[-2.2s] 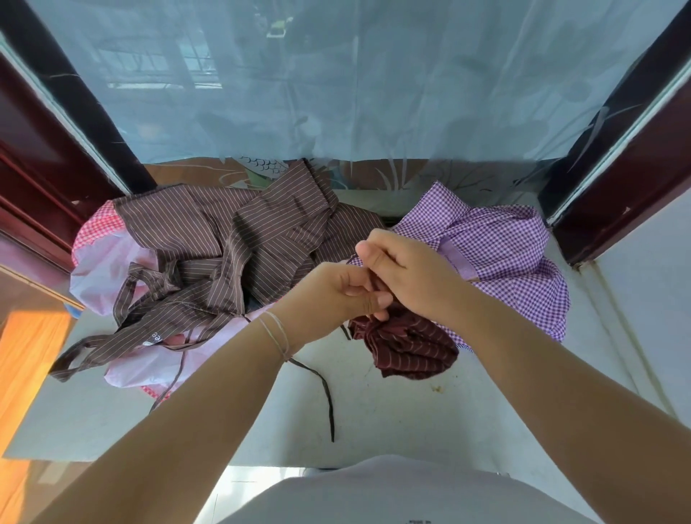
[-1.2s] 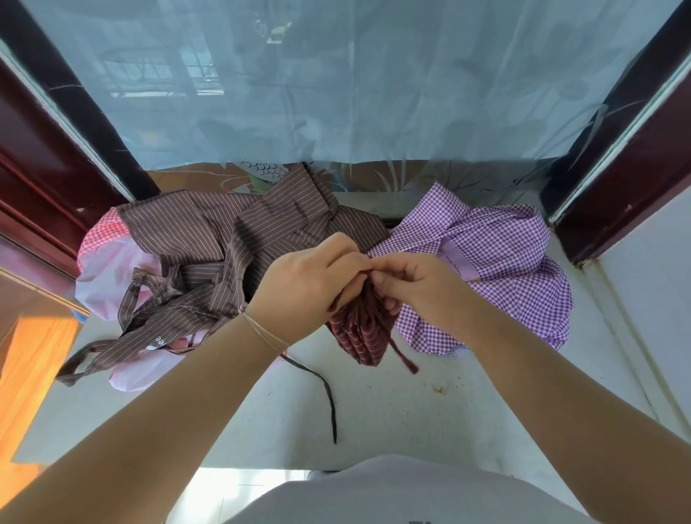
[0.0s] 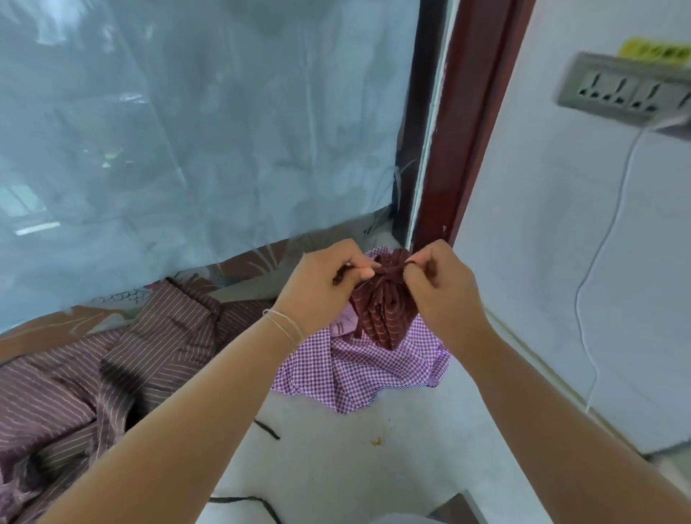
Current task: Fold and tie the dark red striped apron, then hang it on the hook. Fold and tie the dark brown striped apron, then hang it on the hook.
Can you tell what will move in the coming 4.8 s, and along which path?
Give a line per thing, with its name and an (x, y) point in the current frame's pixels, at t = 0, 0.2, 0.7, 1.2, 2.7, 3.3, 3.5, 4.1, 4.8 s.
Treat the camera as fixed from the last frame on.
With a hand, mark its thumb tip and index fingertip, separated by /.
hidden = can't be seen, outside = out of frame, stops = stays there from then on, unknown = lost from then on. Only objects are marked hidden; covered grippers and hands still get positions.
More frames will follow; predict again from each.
dark red striped apron: (384, 301) (436, 272) (579, 161) outside outside hidden hidden hidden hidden
dark brown striped apron: (146, 357) (146, 357) (146, 357) (146, 357) (146, 357) (146, 357) (146, 357) (156, 346) (155, 304)
left hand: (366, 267)/(365, 271) (420, 238)/(422, 242) (570, 96)/(575, 110) outside outside (322, 278)/(328, 275) (274, 324)/(280, 322) (146, 390)/(144, 377) (230, 360)/(222, 335)
right hand: (405, 264)/(407, 270) (467, 244)/(471, 249) (601, 172)/(624, 174) (690, 13)/outside outside (372, 295)/(373, 301) (338, 332)/(344, 338) (266, 349)/(264, 356) (233, 325)/(221, 334)

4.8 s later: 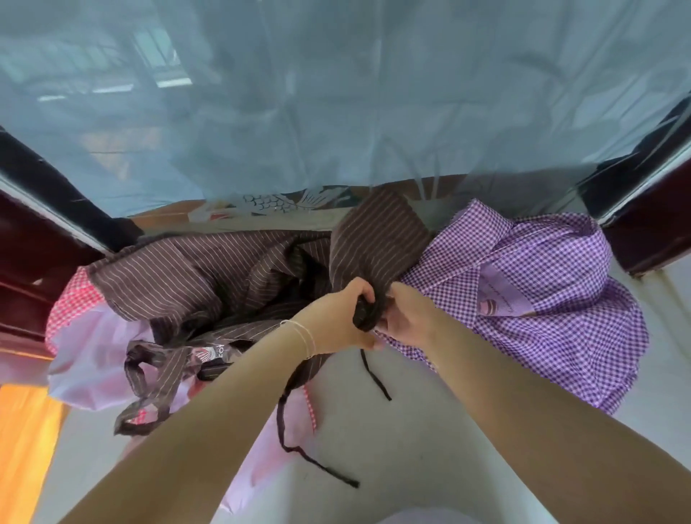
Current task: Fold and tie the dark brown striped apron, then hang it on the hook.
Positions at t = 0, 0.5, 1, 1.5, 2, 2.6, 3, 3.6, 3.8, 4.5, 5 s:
dark brown striped apron: (340, 283) (345, 336) (396, 417) (501, 335) (520, 349) (425, 351) (348, 356) (380, 433) (405, 410) (421, 361) (422, 354)
left hand: (378, 340)/(370, 301) (405, 336)/(408, 340) (382, 256)/(427, 198) (203, 41)/(229, 60) (92, 70)/(176, 130) (121, 126)/(172, 131) (188, 269)/(199, 280) (243, 414)/(248, 411) (289, 367)/(283, 366) (326, 253)/(312, 246) (348, 278)/(323, 282)
right hand: (378, 285)/(359, 288) (407, 292)/(390, 263) (451, 234)/(467, 242) (633, 99)/(643, 100) outside/(612, 250) (686, 145)/(663, 96) (500, 323)/(495, 323) (449, 452)/(467, 436) (486, 410)/(500, 413) (517, 320)/(525, 312) (494, 321)/(508, 324)

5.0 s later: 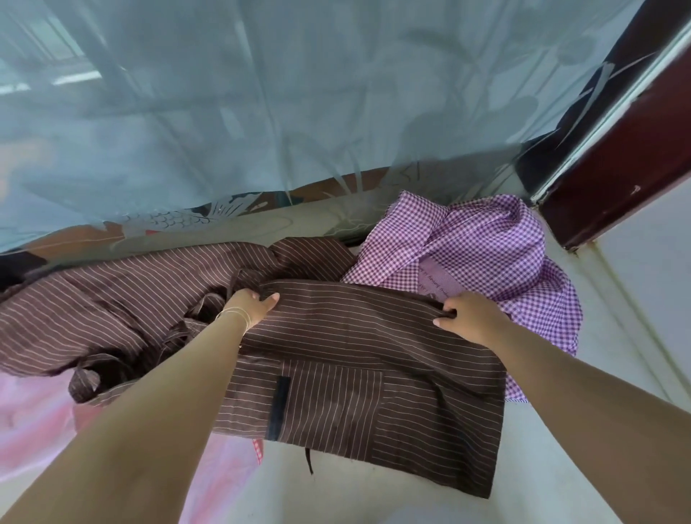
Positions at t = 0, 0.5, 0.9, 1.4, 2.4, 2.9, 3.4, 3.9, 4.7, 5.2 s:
dark brown striped apron: (351, 373) (340, 383) (317, 403) (310, 447) outside outside outside (216, 390) (308, 410) (348, 466)
left hand: (277, 292)/(253, 298) (270, 304)/(277, 313) (255, 327)/(268, 319) (225, 356)/(259, 337) (210, 400)/(231, 386) (207, 419)/(218, 416) (208, 385)/(216, 368) outside (100, 359)/(112, 382) (235, 363)/(225, 346)
right hand: (432, 320)/(446, 320) (351, 317)/(367, 295) (258, 347)/(273, 325) (262, 385)/(280, 383) (232, 422)/(244, 407) (226, 414)/(241, 411) (226, 402)/(248, 406) (387, 315)/(402, 335) (456, 343)/(445, 353) (452, 385)/(460, 386)

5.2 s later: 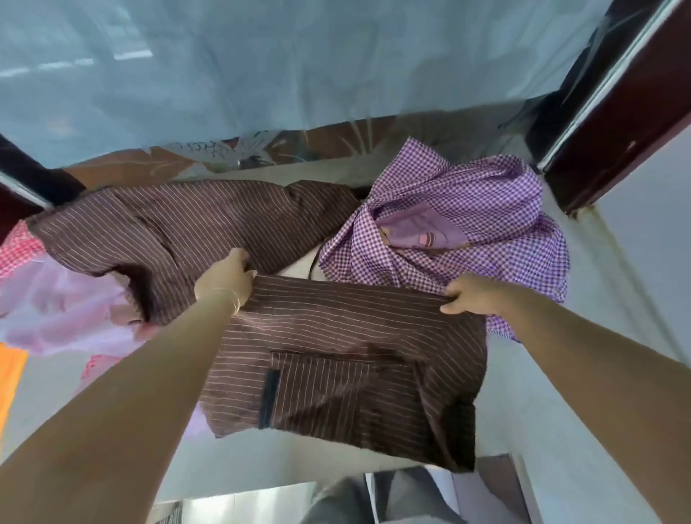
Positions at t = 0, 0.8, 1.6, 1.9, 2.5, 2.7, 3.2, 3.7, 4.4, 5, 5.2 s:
dark brown striped apron: (340, 362) (369, 349) (388, 362) (390, 370) (367, 366) (380, 368) (371, 368) (366, 370) (362, 371) (352, 373) (348, 374)
left hand: (253, 267)/(246, 256) (360, 373)/(362, 330) (286, 350)/(276, 328) (264, 372)/(243, 371) (147, 287)/(144, 289) (165, 303)/(146, 306) (223, 364)/(219, 373) (192, 406)/(188, 399) (200, 403)/(205, 426) (140, 379)/(140, 364) (122, 358)/(138, 356)
right hand: (438, 304)/(446, 309) (455, 349)/(486, 345) (358, 397)/(368, 363) (345, 380)/(353, 343) (312, 390)/(340, 345) (315, 388)/(341, 343) (314, 385)/(342, 338) (311, 389)/(341, 338) (312, 389)/(341, 337) stops

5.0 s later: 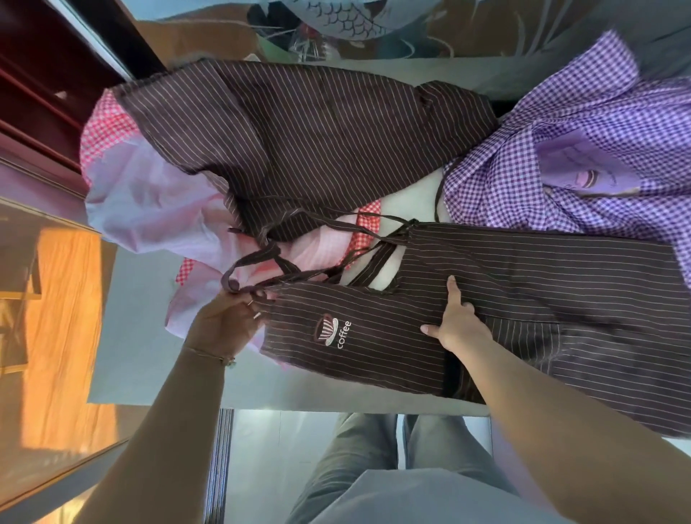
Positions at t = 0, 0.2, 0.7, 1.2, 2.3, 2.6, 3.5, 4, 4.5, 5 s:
dark brown striped apron: (491, 320) (492, 321) (493, 313) (482, 318) (487, 306) (487, 305) (489, 308) (488, 309) (478, 313) (500, 323)
left hand: (256, 293)/(259, 277) (246, 268)/(259, 268) (374, 291)/(370, 261) (389, 358)/(411, 286) (391, 356)/(413, 282) (413, 323)/(409, 280) (374, 222)/(378, 204) (267, 177)/(280, 172) (257, 205)/(261, 198) (450, 323)/(445, 270)
right hand: (422, 329)/(455, 275) (422, 329)/(455, 275) (421, 327)/(452, 273) (387, 252)/(410, 201) (463, 78)/(456, 82) (442, 126)/(453, 121) (416, 253)/(423, 236) (414, 256)/(426, 235) (405, 257)/(423, 237) (487, 244)/(437, 261)

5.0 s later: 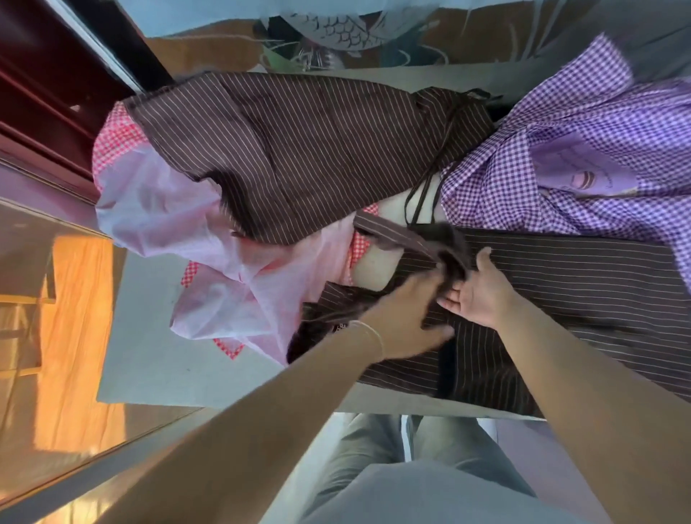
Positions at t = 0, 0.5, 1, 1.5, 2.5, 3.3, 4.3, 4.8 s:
dark brown striped apron: (497, 324) (514, 321) (531, 326) (550, 332) (549, 331) (553, 330) (516, 323) (507, 329)
left hand: (446, 323)/(441, 271) (355, 302)/(345, 289) (435, 310)/(432, 291) (442, 326)/(433, 323) (444, 292)/(421, 291) (441, 263)/(429, 213) (447, 280)/(442, 242) (453, 306)/(437, 269)
right hand: (485, 247)/(436, 264) (467, 288)/(458, 280) (592, 288)/(603, 296) (599, 294)/(586, 324) (528, 360)/(535, 359) (516, 310)/(529, 294) (527, 280)/(545, 269) (568, 278)/(561, 265)

